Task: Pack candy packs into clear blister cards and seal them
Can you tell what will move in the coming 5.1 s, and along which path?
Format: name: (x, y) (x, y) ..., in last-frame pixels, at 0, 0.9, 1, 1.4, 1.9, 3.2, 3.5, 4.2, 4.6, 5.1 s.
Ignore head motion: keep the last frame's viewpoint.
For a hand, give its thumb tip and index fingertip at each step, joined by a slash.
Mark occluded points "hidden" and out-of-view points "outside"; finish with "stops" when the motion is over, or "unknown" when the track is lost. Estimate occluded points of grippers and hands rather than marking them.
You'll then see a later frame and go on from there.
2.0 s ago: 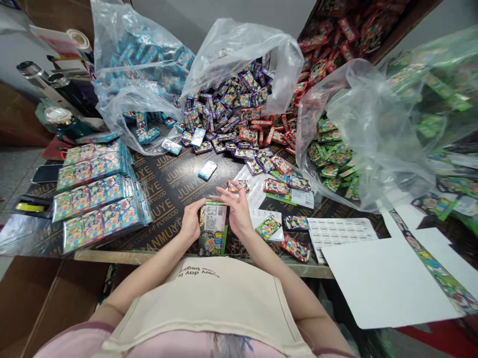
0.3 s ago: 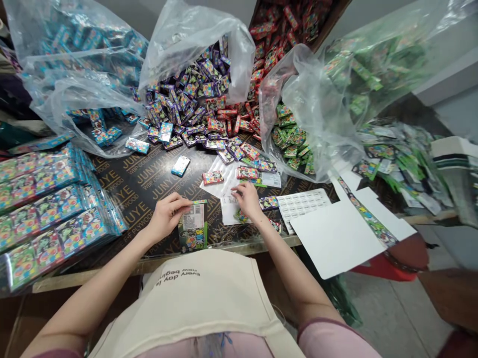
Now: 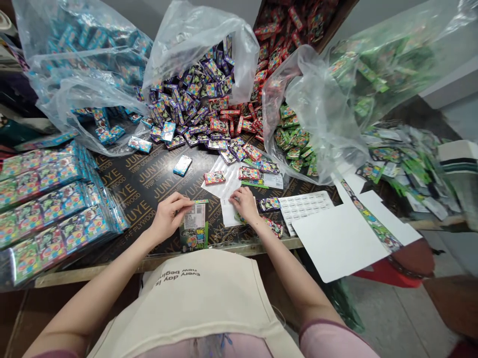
clear blister card with green print: (194, 227) (187, 228) (186, 229) (187, 228) (188, 224) (179, 231) (176, 231) (180, 227) (153, 194) (135, 176)
left hand: (188, 207)/(195, 205) (183, 208)/(187, 205) (185, 208)/(187, 205) (192, 203)/(187, 200) (183, 220)/(188, 204) (186, 208)/(184, 207) (181, 212)/(179, 208) (189, 216)/(182, 202) (169, 204)/(176, 190) (161, 186)/(152, 173)
right hand: (230, 199)/(230, 202) (188, 199)/(193, 186) (188, 199)/(193, 186) (188, 200)/(195, 189) (228, 198)/(228, 197) (186, 201)/(184, 181) (175, 204)/(170, 185) (186, 198)/(186, 186) (190, 166)/(189, 162) (144, 161)/(141, 148)

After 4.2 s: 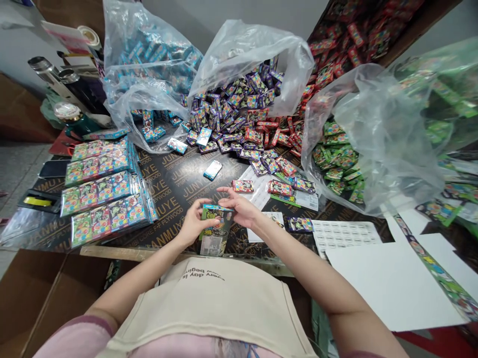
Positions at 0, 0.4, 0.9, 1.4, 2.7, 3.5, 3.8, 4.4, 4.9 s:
clear blister card with green print: (214, 230) (190, 193) (171, 174) (164, 160) stops
clear blister card with green print: hidden hidden hidden hidden (306, 184) (218, 216) (215, 221) (219, 210) (229, 213)
left hand: (222, 221)/(214, 206) (200, 205)/(209, 193) (193, 186)/(186, 173) (190, 163)/(178, 154) (225, 212)/(224, 201) (223, 220)/(233, 209) (222, 224)/(231, 205) (220, 205)/(213, 215) (223, 222)/(224, 213)
right hand: (221, 203)/(220, 191) (226, 172)/(224, 169) (182, 161)/(181, 149) (321, 213)/(333, 205) (307, 198)/(301, 194) (228, 205)/(234, 188) (223, 220)/(226, 210) (226, 204)/(224, 200) (231, 218)/(231, 204)

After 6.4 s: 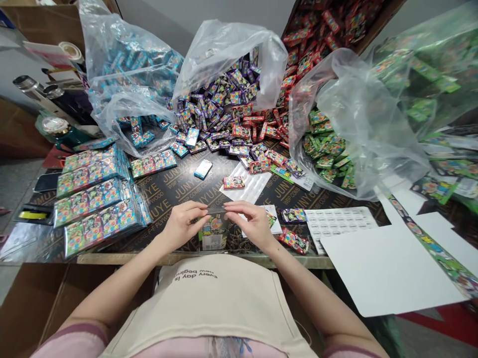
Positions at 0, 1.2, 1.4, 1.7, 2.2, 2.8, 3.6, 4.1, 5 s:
clear blister card with green print: (214, 229) (172, 205) (171, 204) (171, 205) (172, 204) (171, 204) (181, 201) (186, 206) (178, 204)
blue candy pack: (203, 169) (205, 179) (202, 194) (203, 193) (210, 187) (198, 206) (206, 196) hidden hidden
purple candy pack: hidden hidden hidden hidden hidden hidden hidden (233, 147) (208, 194)
left hand: (210, 217)/(210, 218) (201, 194)/(192, 175) (204, 190)/(199, 192) (201, 192)/(199, 187) (202, 200)/(199, 184) (199, 194)/(194, 185) (194, 214)/(190, 180) (197, 215)/(199, 186) (205, 196)/(202, 191)
right hand: (227, 213)/(224, 212) (200, 170)/(195, 173) (206, 180)/(199, 180) (206, 205)/(199, 181) (208, 198)/(213, 173) (203, 219)/(199, 189) (208, 209)/(212, 179) (225, 149)/(226, 141) (211, 208)/(208, 181)

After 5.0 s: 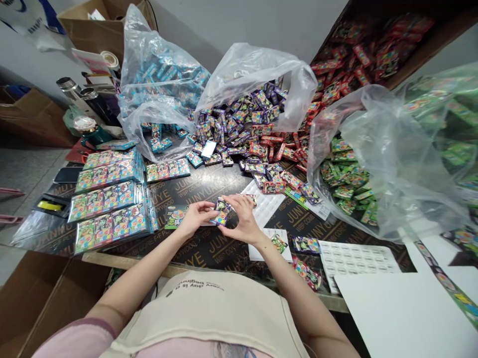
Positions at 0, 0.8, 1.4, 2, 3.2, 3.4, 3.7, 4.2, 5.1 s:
clear blister card with green print: (190, 216) (199, 216) (195, 217) (192, 218) (200, 218) (201, 219) (199, 219) (200, 223) (204, 215)
red candy pack: (273, 187) (273, 187) (258, 189) (221, 225) hidden hidden hidden hidden hidden
green candy pack: hidden hidden hidden hidden hidden hidden (352, 170) (227, 220) (228, 211)
left hand: (218, 213)/(214, 206) (208, 229)/(208, 195) (219, 225)/(218, 201) (224, 211)/(222, 211) (211, 227)/(213, 201) (212, 227)/(214, 204) (212, 228)/(215, 206) (235, 218)/(232, 221) (212, 230)/(211, 195)
right hand: (222, 225)/(223, 198) (226, 224)/(236, 198) (251, 195)/(270, 174) (225, 235)/(225, 207) (323, 188)/(324, 184) (345, 184)/(365, 177) (341, 177)/(352, 171) (240, 232)/(239, 200) (231, 225)/(240, 193)

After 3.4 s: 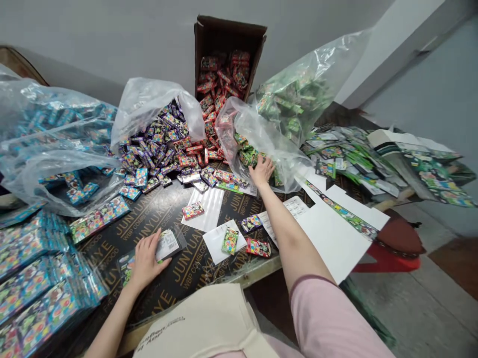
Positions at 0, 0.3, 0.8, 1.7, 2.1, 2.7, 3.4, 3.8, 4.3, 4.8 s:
clear blister card with green print: (152, 254) (149, 254) (139, 262) (147, 249) (171, 264) (168, 269) (170, 272) (171, 271) (170, 271) (166, 276)
green candy pack: hidden (249, 156) (166, 243) (169, 233) hidden hidden hidden hidden hidden hidden
left hand: (167, 254)/(160, 230) (167, 255)/(162, 231) (172, 238)/(173, 241) (164, 259)/(150, 224) (153, 239)/(164, 237) (159, 240)/(158, 241) (164, 245)/(168, 244) (165, 245)/(170, 243) (164, 245)/(169, 243) (163, 248)/(162, 249)
right hand: (252, 166)/(259, 157) (245, 163)/(249, 156) (178, 249)/(172, 218) (174, 246)/(175, 210) (170, 224)/(177, 220) (173, 233)/(173, 232) (189, 230)/(184, 227) (214, 230)/(214, 234) (215, 227)/(216, 230) (160, 244)/(158, 228)

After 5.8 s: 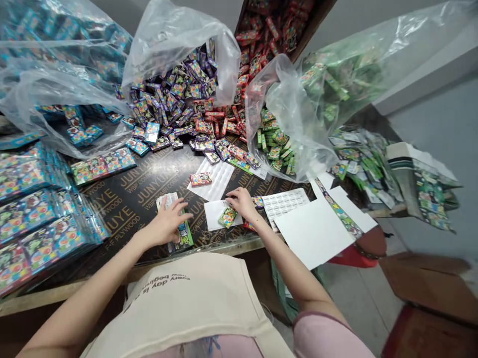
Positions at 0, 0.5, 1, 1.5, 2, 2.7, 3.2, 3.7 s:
clear blister card with green print: (175, 221) (162, 220) (178, 229) (175, 232) (172, 234) (169, 234) (172, 232) (137, 171)
left hand: (175, 235)/(189, 214) (186, 233)/(195, 225) (176, 209)/(176, 202) (177, 210)/(178, 206) (170, 211)/(170, 212) (170, 213)/(167, 211) (175, 213)/(167, 204) (139, 178)/(147, 161)
right hand: (227, 198)/(226, 196) (229, 201)/(226, 203) (194, 202)/(197, 186) (188, 203)/(188, 189) (177, 190)/(187, 189) (167, 207)/(171, 191) (172, 204)/(174, 189) (201, 187)/(202, 180)

